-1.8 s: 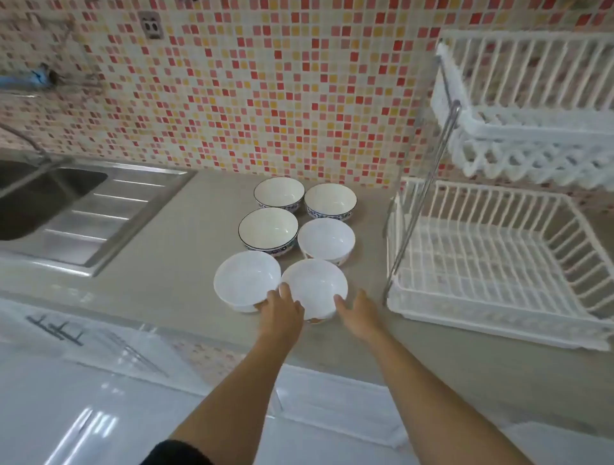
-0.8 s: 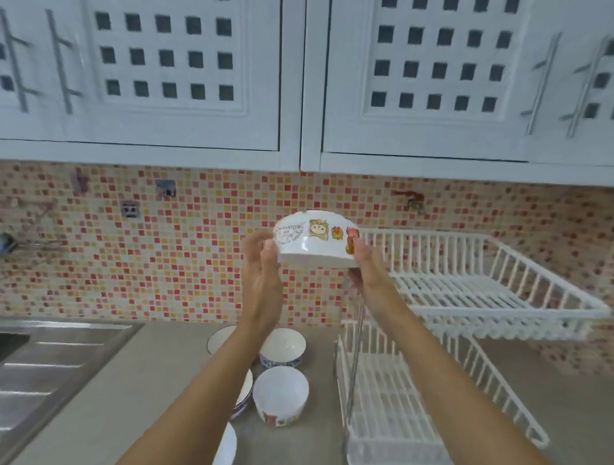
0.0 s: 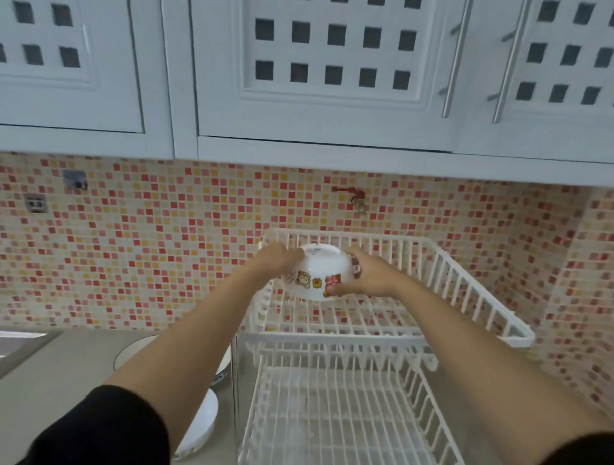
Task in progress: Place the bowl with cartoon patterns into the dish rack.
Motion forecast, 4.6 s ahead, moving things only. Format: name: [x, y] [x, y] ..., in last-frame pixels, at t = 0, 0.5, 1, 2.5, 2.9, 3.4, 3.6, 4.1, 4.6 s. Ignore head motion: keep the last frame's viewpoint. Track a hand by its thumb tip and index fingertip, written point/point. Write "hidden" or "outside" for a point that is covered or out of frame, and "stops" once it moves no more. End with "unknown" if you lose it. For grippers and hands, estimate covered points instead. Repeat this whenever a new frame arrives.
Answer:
white bowl with cartoon bears: [319, 272] [312, 283] [312, 301] stops
white bowl with cartoon bears: outside outside outside [71, 353] [222, 202] [318, 236] [318, 255] [317, 278] [311, 279]
left hand: [302, 250]/[292, 257] [292, 263]/[287, 266] [235, 228]/[232, 222] [19, 353]/[35, 306] [172, 202]/[190, 191] [321, 240]/[293, 211] [321, 266]/[302, 232] [315, 296]/[306, 257] [269, 247]/[262, 213]
right hand: [325, 289]/[338, 252] [322, 304]/[330, 262] [284, 248]/[296, 217] [105, 339]/[133, 305] [279, 218]/[273, 154] [328, 251]/[338, 212] [325, 269]/[335, 225] [323, 301]/[328, 251] [302, 265]/[304, 220]

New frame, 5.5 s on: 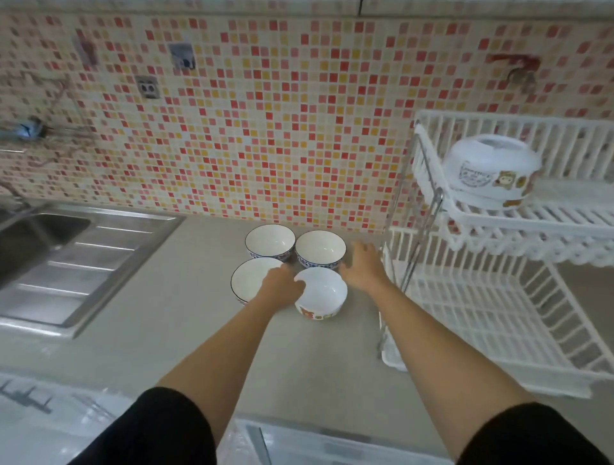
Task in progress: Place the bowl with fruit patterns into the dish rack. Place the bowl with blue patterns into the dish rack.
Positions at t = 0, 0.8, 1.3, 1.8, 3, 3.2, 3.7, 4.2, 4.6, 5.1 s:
white bowl with fruit pattern: [319, 292] [323, 296] [309, 257] [363, 151] [492, 172] [504, 172] [498, 173] stops
bowl with blue geometric flower band: [252, 280] [252, 280] [252, 280] [252, 280] [252, 280] [252, 280] [252, 280] [252, 280] [262, 283] [272, 244]
left hand: [297, 284]/[286, 278] [306, 298]/[299, 296] [275, 244]/[280, 251] [317, 142]/[344, 131] [515, 152]/[479, 136] [518, 111]/[474, 100] [298, 128]/[275, 120] [246, 270]/[231, 268] [238, 295]/[233, 286] [235, 240]/[237, 229]
right hand: [343, 267]/[352, 248] [338, 280]/[344, 282] [333, 246]/[340, 250] [403, 159]/[427, 112] [547, 217]/[574, 122] [561, 182]/[613, 76] [339, 152]/[351, 105] [283, 268]/[303, 260] [279, 294]/[286, 292] [297, 260]/[301, 245]

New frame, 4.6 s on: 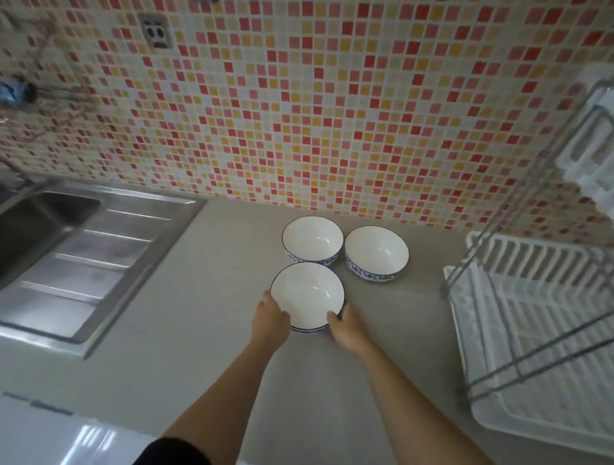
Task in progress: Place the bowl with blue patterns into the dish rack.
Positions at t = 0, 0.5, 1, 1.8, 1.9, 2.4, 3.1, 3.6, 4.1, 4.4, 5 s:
bowl with blue geometric flower band: [307, 296] [328, 256] [491, 87] hidden hidden outside outside outside outside stops
left hand: [279, 314]/[271, 299] [283, 256]/[283, 238] [369, 8]/[381, 41] unknown
right hand: [330, 314]/[336, 308] [364, 283]/[367, 260] [584, 109]/outside unknown

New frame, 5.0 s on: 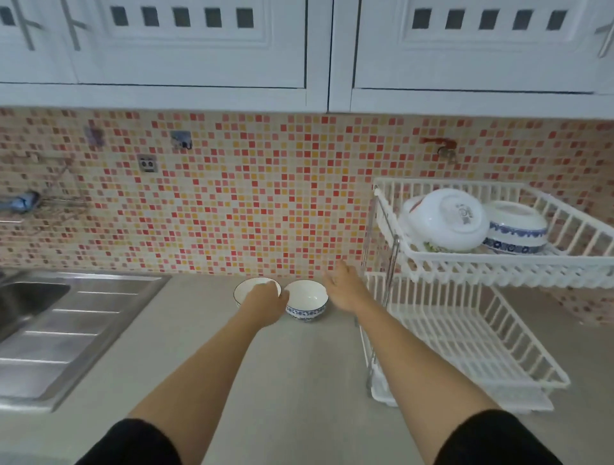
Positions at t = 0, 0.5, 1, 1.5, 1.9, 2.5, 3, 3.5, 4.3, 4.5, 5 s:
bowl with blue floral pattern: [306, 299] [306, 299] [304, 297] [305, 290] [284, 275] [374, 171] [578, 143] [545, 202] [511, 219] [509, 219] [505, 217]
left hand: [284, 291]/[272, 291] [287, 297]/[282, 302] [294, 304]/[287, 307] [287, 302]/[284, 293] [255, 296]/[248, 259] [315, 153]/[327, 166] [601, 152]/[538, 128] [560, 223]/[531, 165] [518, 243]/[496, 201] [519, 241]/[497, 194] [454, 166]/[439, 155]
right hand: [322, 273]/[339, 261] [319, 286]/[332, 286] [320, 297]/[332, 294] [327, 301]/[330, 295] [301, 265]/[316, 265] [424, 162]/[420, 142] outside [587, 225]/[564, 173] [550, 246]/[525, 193] [547, 243]/[526, 191] [492, 173]/[482, 150]

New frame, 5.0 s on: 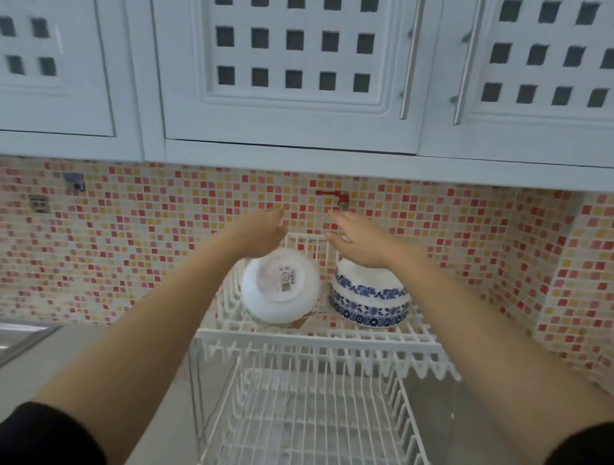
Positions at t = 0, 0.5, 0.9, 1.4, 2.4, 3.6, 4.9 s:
bowl with blue floral pattern: [130, 356] [130, 356] [130, 356] [128, 353] [83, 280] [309, 201] [382, 290]
left hand: [277, 224]/[274, 211] [86, 251]/[86, 242] [82, 325]/[73, 323] [107, 361]/[97, 354] [51, 277]/[56, 269] [289, 234]/[299, 170] [359, 323]/[365, 249]
right hand: [318, 233]/[321, 207] [129, 239]/[156, 215] [135, 319]/[162, 308] [146, 358]/[168, 352] [124, 280]/[128, 267] [340, 231]/[377, 167] [392, 342]/[394, 252]

